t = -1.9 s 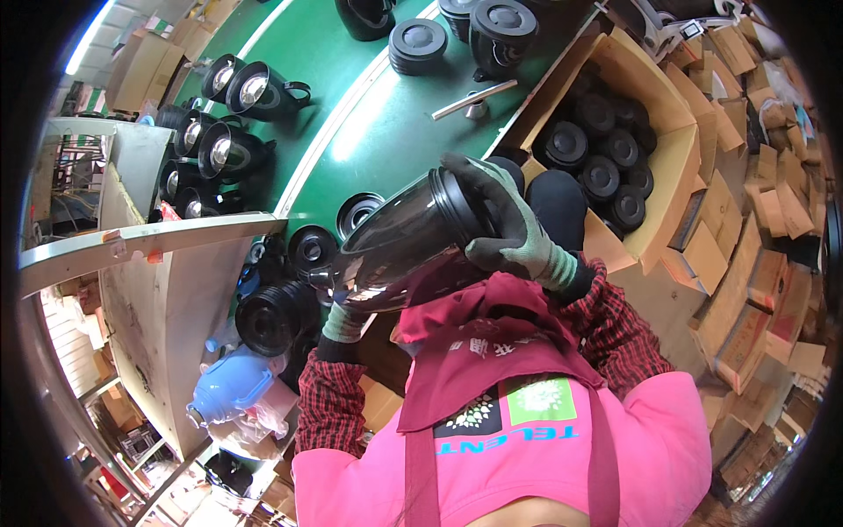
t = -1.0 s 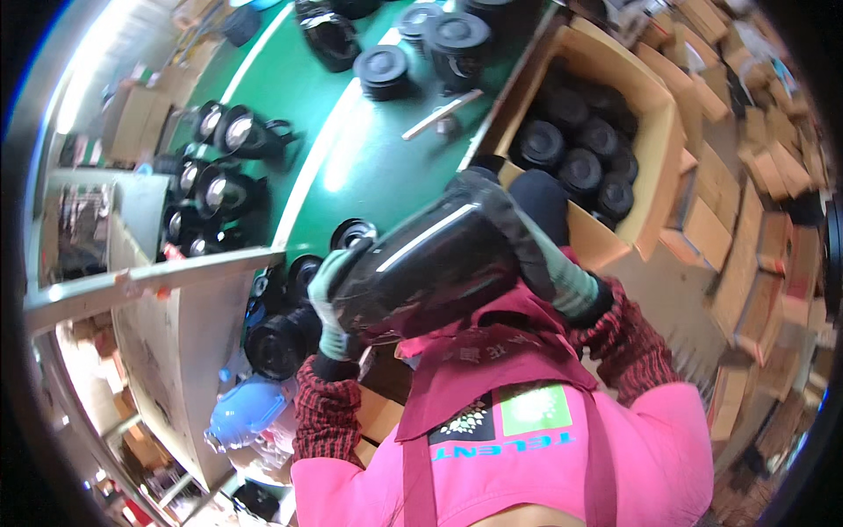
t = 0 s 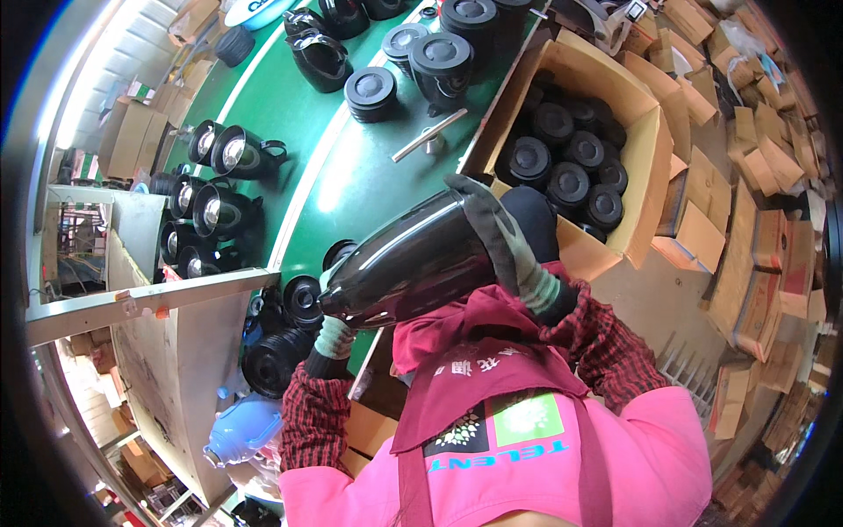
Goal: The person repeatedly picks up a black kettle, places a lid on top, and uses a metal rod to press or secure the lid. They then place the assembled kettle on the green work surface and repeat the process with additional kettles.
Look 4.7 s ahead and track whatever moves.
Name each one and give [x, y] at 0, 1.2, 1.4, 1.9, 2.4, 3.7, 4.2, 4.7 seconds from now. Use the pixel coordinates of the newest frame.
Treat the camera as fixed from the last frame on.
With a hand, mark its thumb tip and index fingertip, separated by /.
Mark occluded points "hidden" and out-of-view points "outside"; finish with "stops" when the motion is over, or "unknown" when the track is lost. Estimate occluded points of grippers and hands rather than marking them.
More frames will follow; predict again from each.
black kettle: [408, 261] [399, 264] [419, 265] [492, 258] [482, 265] [495, 294] stops
metal T-handle rod tool: [429, 136] [429, 136] [429, 136] [429, 136] [424, 139] [496, 246] [430, 276] [466, 248]
round black lid: [482, 227] [481, 225] [494, 228] [499, 230] [483, 228] [494, 268] stops
left hand: [378, 301]/[378, 271] [347, 286]/[341, 256] [374, 287]/[362, 245] [483, 298]/[463, 226] [472, 275]/[440, 212] [470, 192]/[447, 156] [459, 265]/[460, 270] [447, 247]/[465, 223]
right hand: [465, 222]/[449, 184] [468, 227]/[450, 181] [475, 224]/[457, 193] [497, 230]/[493, 205] [439, 145]/[438, 135] [472, 222]/[467, 189] [399, 228]/[403, 222] [470, 252]/[491, 249]

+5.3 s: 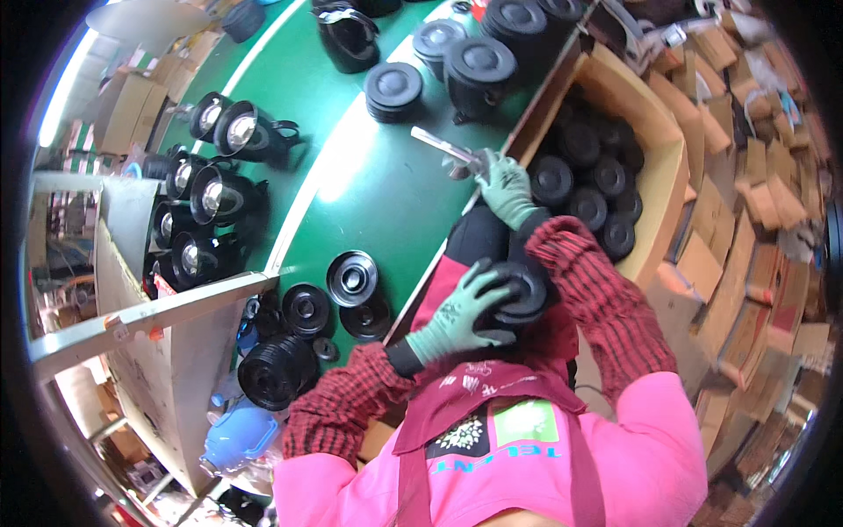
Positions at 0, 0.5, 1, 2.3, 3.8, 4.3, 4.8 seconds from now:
black kettle: [514, 314] [374, 147] [311, 73] stops
black kettle: [253, 132] [253, 132] [276, 156] [329, 285] [421, 314] [459, 320] [470, 319]
metal T-handle rod tool: [456, 154] [444, 157] [433, 160] stops
round black lid: [512, 292] [312, 150] hidden hidden hidden hidden hidden
round black lid: [394, 84] [394, 84] [394, 84] [385, 89] [491, 281] [545, 290] [572, 315]
left hand: [505, 343]/[518, 286] [303, 144]/[343, 141] [292, 185]/[281, 166] [330, 294]/[346, 277] [365, 320]/[348, 281] [398, 295]/[388, 265] [381, 315]/[382, 287]
right hand: [475, 177]/[484, 155] [430, 163]/[411, 133] [310, 138]/[306, 85] [373, 119]/[373, 76] [475, 257]/[456, 221] [512, 267]/[491, 241] [549, 286]/[530, 246]

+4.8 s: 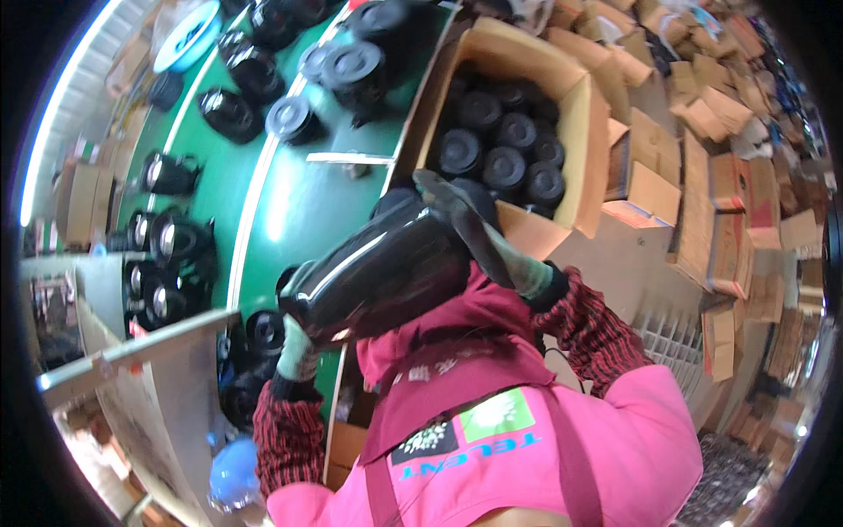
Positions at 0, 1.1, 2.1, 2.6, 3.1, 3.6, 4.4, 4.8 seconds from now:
black kettle: [382, 274] [462, 235] [450, 276] stops
metal T-handle rod tool: [352, 159] [352, 159] [433, 217] [407, 241] [414, 233] [423, 258] [397, 262] [405, 254]
round black lid: [458, 231] [495, 180] [449, 241] stops
left hand: [321, 303]/[320, 281] [437, 333]/[429, 300] [436, 226]/[420, 230] [402, 245]/[398, 240] [417, 245]/[404, 225] [400, 266]/[412, 239] [418, 252]/[419, 262] [387, 271]/[387, 264]
right hand: [449, 223]/[424, 195] [494, 183]/[474, 169] [443, 213]/[424, 201] [429, 231]/[410, 209] [437, 217]/[418, 205] [461, 234]/[452, 244] [361, 256]/[351, 252] [330, 258]/[333, 259]

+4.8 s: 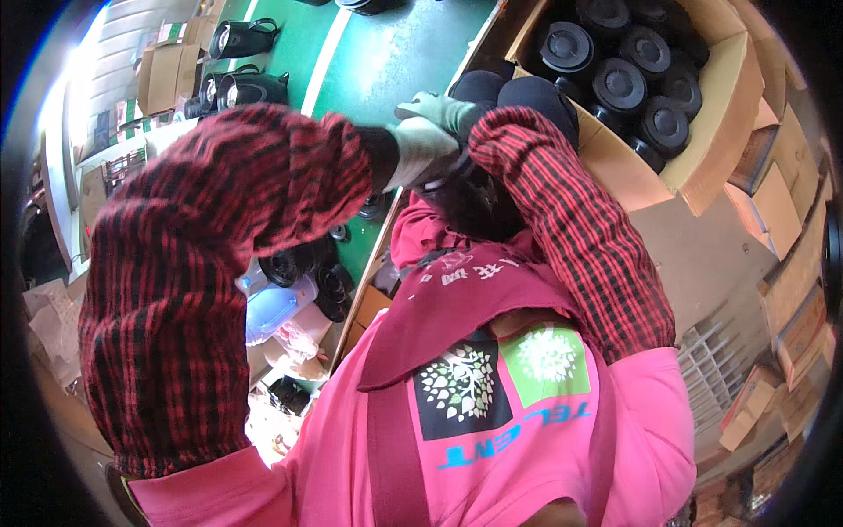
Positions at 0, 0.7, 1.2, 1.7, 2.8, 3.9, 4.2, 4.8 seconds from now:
black kettle: [472, 204] [472, 204] [383, 134] [281, 16] [280, 103] [296, 65] [278, 16] [279, 16]
black kettle: [242, 38] [242, 38] [242, 38] [239, 35] [349, 108] [378, 190] [365, 167] [380, 144]
metal T-handle rod tool: [465, 135] [482, 121] [416, 39] hidden [409, 51] stops
round black lid: [450, 174] [450, 174] [340, 109] hidden hidden hidden hidden hidden
left hand: [447, 150]/[449, 142] [459, 117]/[478, 80] [379, 160]/[362, 122] [241, 39]/[223, 36] [284, 180]/[284, 162] [355, 209]/[369, 192] [344, 193]/[358, 177] [348, 169]/[363, 155]
right hand: [393, 121]/[400, 123] [502, 131]/[525, 123] [440, 47]/[450, 24] [286, 28]/[299, 6] [363, 132]/[354, 85] [301, 56]/[318, 33] [277, 34]/[270, 18] [292, 90]/[291, 48]

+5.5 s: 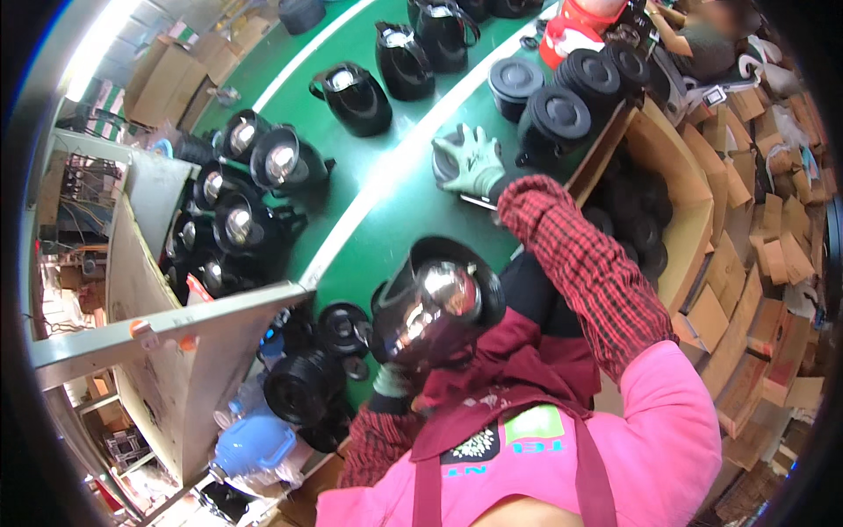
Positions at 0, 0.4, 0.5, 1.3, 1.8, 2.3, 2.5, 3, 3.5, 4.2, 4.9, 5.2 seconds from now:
black kettle: [432, 306] [446, 308] [457, 321] [522, 363] [522, 367] [532, 365] [535, 358] [564, 361] [554, 354] [548, 374] stops
metal T-handle rod tool: [481, 203] [481, 203] [481, 203] [481, 203] [481, 203] [481, 203] [481, 203] [481, 203] [481, 203] [602, 329] [574, 336] [538, 339]
round black lid: [454, 161] [509, 271] [527, 290] [587, 333] [590, 348] [594, 342] [575, 338] [571, 334] [566, 330] [563, 355] stops
left hand: [408, 342]/[422, 328] [407, 332]/[420, 312] [419, 335]/[431, 313] [448, 346]/[446, 317] [449, 348]/[448, 319] [466, 344]/[459, 310] [508, 349]/[517, 310] [556, 400]/[569, 376] [537, 363]/[534, 308] [551, 312]/[553, 297] [559, 268]/[559, 249] [534, 336]/[521, 315]
right hand: [444, 184]/[438, 137] [504, 328]/[502, 223] [511, 354]/[515, 248] [578, 315]/[560, 271] [593, 312]/[559, 282] [583, 330]/[569, 290] [566, 317]/[555, 292] [573, 330]/[568, 303] [534, 259]/[541, 226] [576, 330]/[579, 299] [532, 314]/[544, 267] [513, 297]/[509, 284]

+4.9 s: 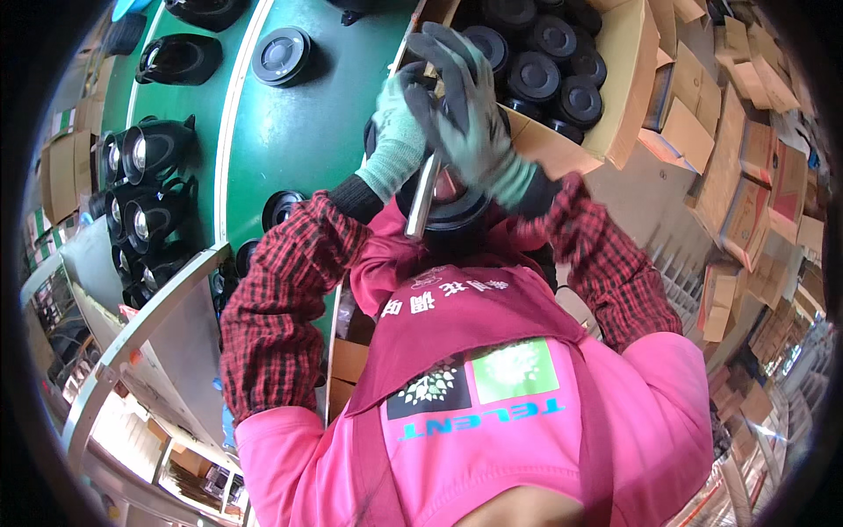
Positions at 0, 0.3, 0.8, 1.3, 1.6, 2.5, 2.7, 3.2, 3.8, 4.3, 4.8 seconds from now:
black kettle: [454, 235] [454, 235] [454, 235] [454, 235] [439, 220] [187, 78] [175, 67] stops
black kettle: [155, 149] [155, 149] [155, 149] [155, 149] [155, 149] [155, 149] [149, 155] [233, 186] [297, 238] stops
metal T-handle rod tool: [429, 178] [403, 189] [433, 180] [438, 168] [385, 66] hidden hidden [328, 61] stops
round black lid: [452, 204] [452, 204] [452, 204] [452, 204] [431, 199] hidden hidden hidden hidden hidden hidden
round black lid: [281, 54] [281, 54] [281, 54] [281, 54] [281, 54] [281, 54] [281, 54] [281, 54] [281, 54] [272, 110] [277, 206]
left hand: [435, 100]/[428, 79] [421, 192]/[408, 171] [408, 206]/[421, 172] [421, 147]/[425, 105] [454, 254]/[446, 189] [187, 115]/[172, 124] [169, 145]/[145, 147] [201, 236]/[164, 214] [310, 271]/[294, 250] [325, 277]/[305, 262] [326, 264]/[305, 243]
right hand: [379, 169]/[367, 106] [385, 156]/[379, 143] [475, 191]/[465, 198] [433, 189]/[448, 203] [393, 93]/[401, 96] [202, 83]/[213, 51] [183, 73]/[197, 40] [270, 185]/[227, 178] [298, 221]/[302, 195] [285, 132]/[257, 88] [301, 242]/[272, 160]

